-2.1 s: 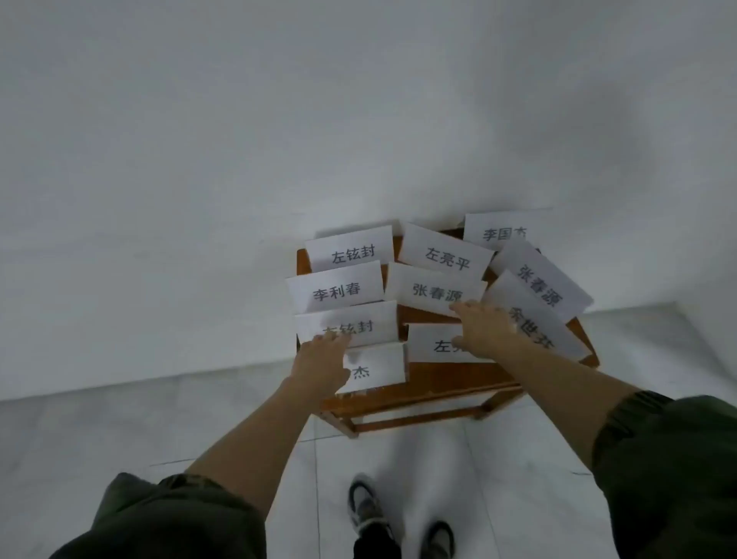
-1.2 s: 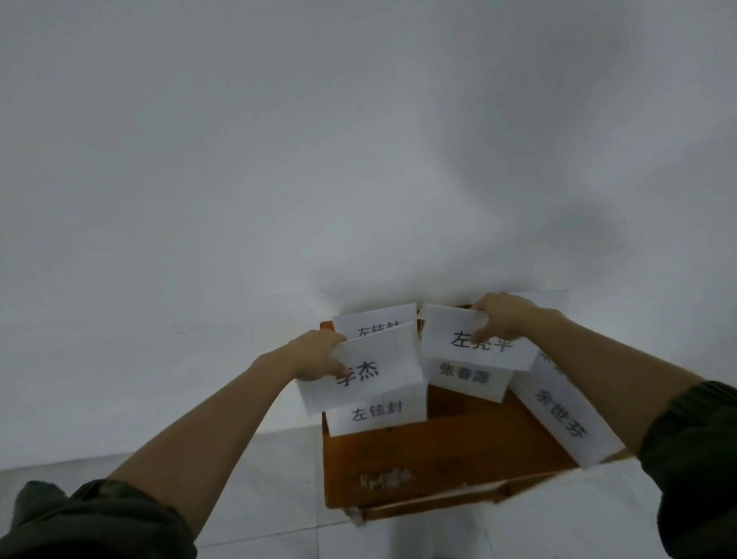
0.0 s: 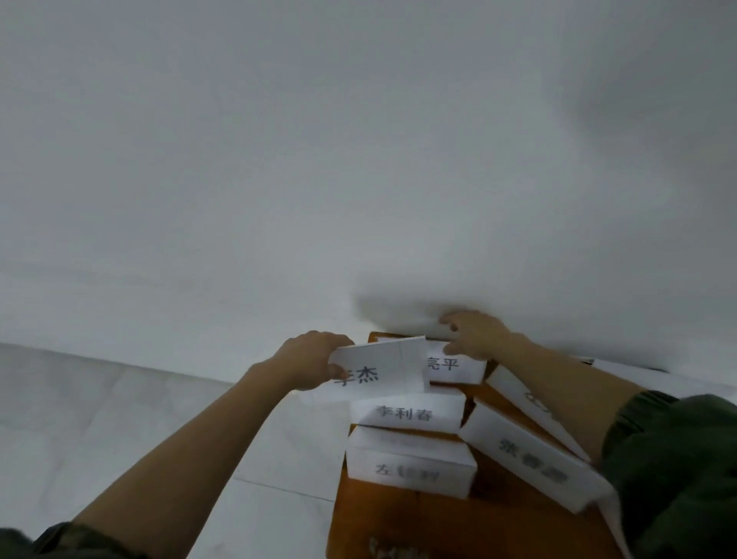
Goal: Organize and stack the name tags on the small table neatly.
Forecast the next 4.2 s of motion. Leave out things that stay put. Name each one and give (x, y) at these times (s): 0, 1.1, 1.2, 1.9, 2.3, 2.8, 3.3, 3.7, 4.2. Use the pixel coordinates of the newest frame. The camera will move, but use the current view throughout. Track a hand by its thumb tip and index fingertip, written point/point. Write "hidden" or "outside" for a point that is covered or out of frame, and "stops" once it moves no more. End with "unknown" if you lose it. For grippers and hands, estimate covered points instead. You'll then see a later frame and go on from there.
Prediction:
white name tag 李杰: (364, 371) (444, 355) (445, 354) (426, 368) (426, 368) hidden hidden hidden hidden
white name tag 张春源: (532, 458) (533, 456) (533, 456) (538, 409) (440, 344) (430, 355) hidden hidden hidden
white name tag 左铉封: (410, 463) (410, 463) (410, 463) (413, 464) (416, 463) (415, 465) (407, 358) (441, 338) (436, 351)
white name tag 左亮平: (537, 406) (537, 406) (537, 406) (537, 406) (537, 406) (537, 406) (537, 406) (552, 402) (553, 404)
left hand: (349, 371)/(355, 346) (440, 354)/(441, 327) (447, 362)/(452, 337) (394, 468)/(395, 438) (391, 467)/(390, 440) (387, 466)/(388, 442) (374, 360)/(382, 325) (422, 340)/(427, 313) (419, 347)/(420, 318)
right hand: (442, 348)/(442, 316) (518, 421)/(531, 410) (511, 427)/(525, 405) (519, 405)/(525, 380) (431, 345)/(429, 320) (416, 360)/(414, 327) (510, 359)/(524, 331) (554, 401)/(569, 369) (547, 405)/(558, 385)

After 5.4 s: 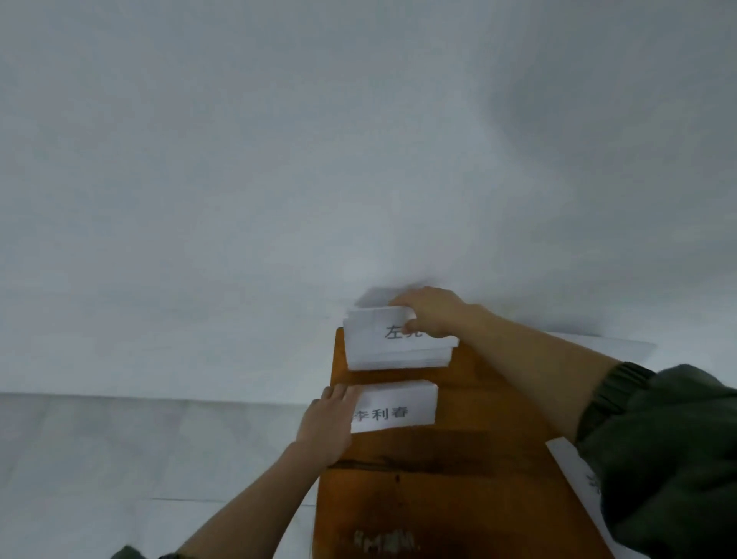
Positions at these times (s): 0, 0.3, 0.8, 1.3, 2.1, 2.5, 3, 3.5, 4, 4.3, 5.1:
white name tag 李利春: (382, 408) (381, 409) (391, 379) (401, 321) (395, 330) (402, 336) (402, 336) (402, 336) (402, 336) (402, 336) hidden
white name tag 余世芬: (587, 490) (587, 490) (587, 490) (587, 490) (587, 490) (587, 490) (637, 516) (616, 499) (485, 359) (410, 321) (418, 329)
white name tag 张春源: (655, 394) (655, 394) (655, 394) (655, 394) (655, 394) (727, 481) outside outside (643, 405) (570, 374) (474, 299)
left hand: (351, 415)/(360, 383) (355, 407)/(362, 380) (352, 365)/(364, 345) (375, 309)/(384, 292) (422, 316)/(426, 296) (511, 365)/(514, 351) (614, 477)/(633, 442) (603, 483)/(611, 458) (472, 363)/(466, 324) (393, 324)/(387, 286) (355, 309)/(347, 299)
right hand: (400, 327)/(389, 302) (389, 336)/(383, 314) (484, 323)/(489, 326) (471, 434)/(482, 392) (512, 430)/(516, 416) (637, 424)/(646, 403) (683, 451)/(680, 436) (719, 460)/(710, 438) (606, 400)/(593, 373) (555, 374)/(545, 349) (489, 304)/(475, 272)

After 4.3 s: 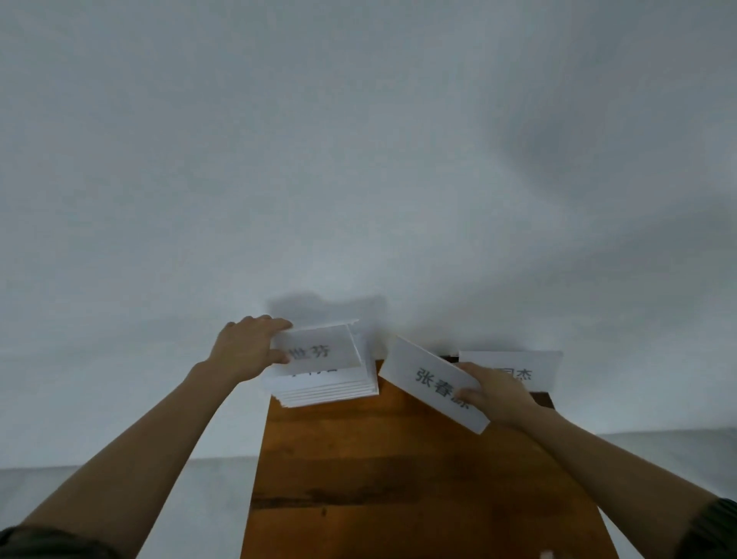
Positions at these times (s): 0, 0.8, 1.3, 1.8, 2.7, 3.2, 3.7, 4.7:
white name tag 张春源: (438, 384) (332, 322) (303, 355) (317, 353) (317, 353) (317, 353) (317, 353) hidden
white name tag 李国杰: (510, 371) (510, 371) (510, 371) (510, 371) (500, 370) (478, 358) (373, 322) (312, 354)
stack of white name tags: (327, 383) (327, 383) (327, 383) (327, 383) (327, 383) (327, 383) (327, 383) (319, 369)
left hand: (292, 353)/(291, 320) (269, 344)/(267, 336) (245, 351)/(257, 354) (295, 311)/(300, 305) (455, 356)/(451, 347) (374, 315)/(366, 315) (266, 322)/(270, 331) (238, 316)/(269, 335)
right hand: (454, 388)/(449, 366) (369, 326)/(360, 300) (325, 350)/(317, 331) (391, 332)/(394, 313) (523, 366)/(517, 347) (501, 352)/(494, 333) (398, 316)/(394, 294) (373, 316)/(366, 343)

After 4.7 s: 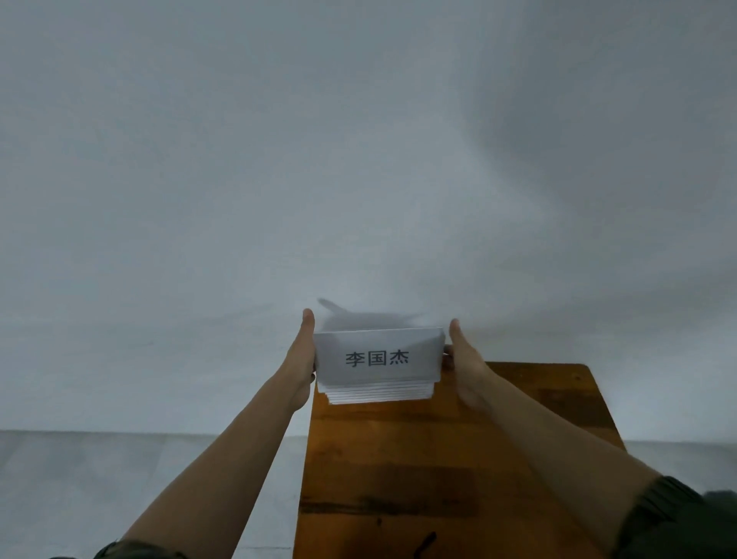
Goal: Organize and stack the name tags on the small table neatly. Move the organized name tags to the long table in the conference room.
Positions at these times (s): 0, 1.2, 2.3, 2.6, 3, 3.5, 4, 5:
white name tag 李国杰: (378, 356) (383, 380) hidden hidden hidden hidden hidden hidden
stack of white name tags: (378, 371) (381, 392) hidden hidden hidden hidden hidden hidden
left hand: (306, 310)/(330, 331) (305, 363)/(351, 374) unknown
right hand: (452, 321)/(431, 347) (435, 344)/(415, 363) unknown

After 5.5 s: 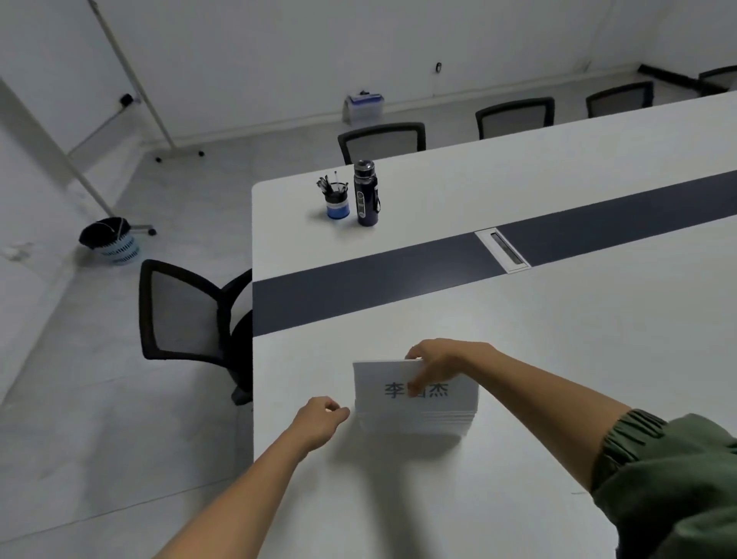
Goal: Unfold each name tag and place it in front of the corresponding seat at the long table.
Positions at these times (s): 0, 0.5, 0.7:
white name tag 李国杰: (416, 387) (396, 364) (342, 343)
left hand: (346, 409)/(341, 416) (317, 413)/(309, 407) (270, 414)/(264, 406)
right hand: (411, 395)/(410, 373) (394, 369)/(395, 353) (337, 349)/(338, 331)

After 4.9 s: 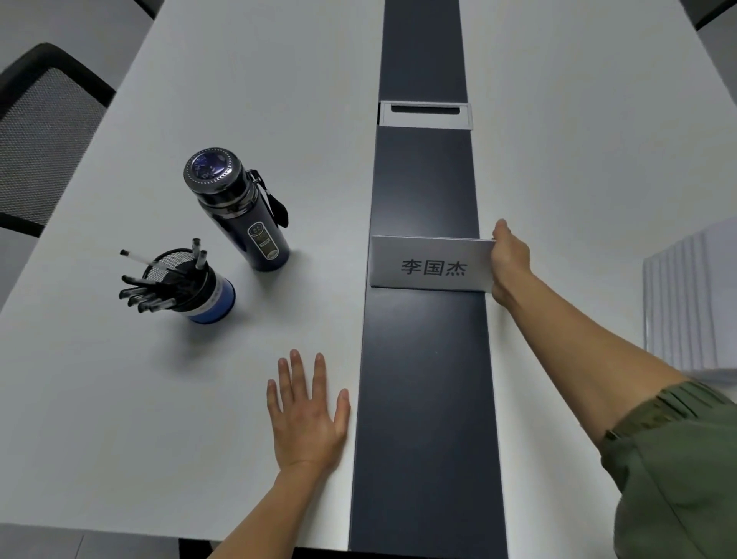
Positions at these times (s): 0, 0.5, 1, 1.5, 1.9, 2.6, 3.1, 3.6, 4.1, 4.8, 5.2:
white name tag 张春源: (723, 288) (723, 288) (723, 288) (723, 288) (723, 288) outside (715, 260) (595, 259) (699, 192) outside outside
left hand: (340, 389)/(314, 359) (338, 389)/(311, 358) (351, 440)/(340, 416) outside/(605, 542) outside outside outside (720, 244)/(679, 260) outside outside outside
right hand: (499, 225)/(487, 244) (510, 228)/(484, 246) (581, 417)/(572, 416) outside outside outside outside outside outside outside outside

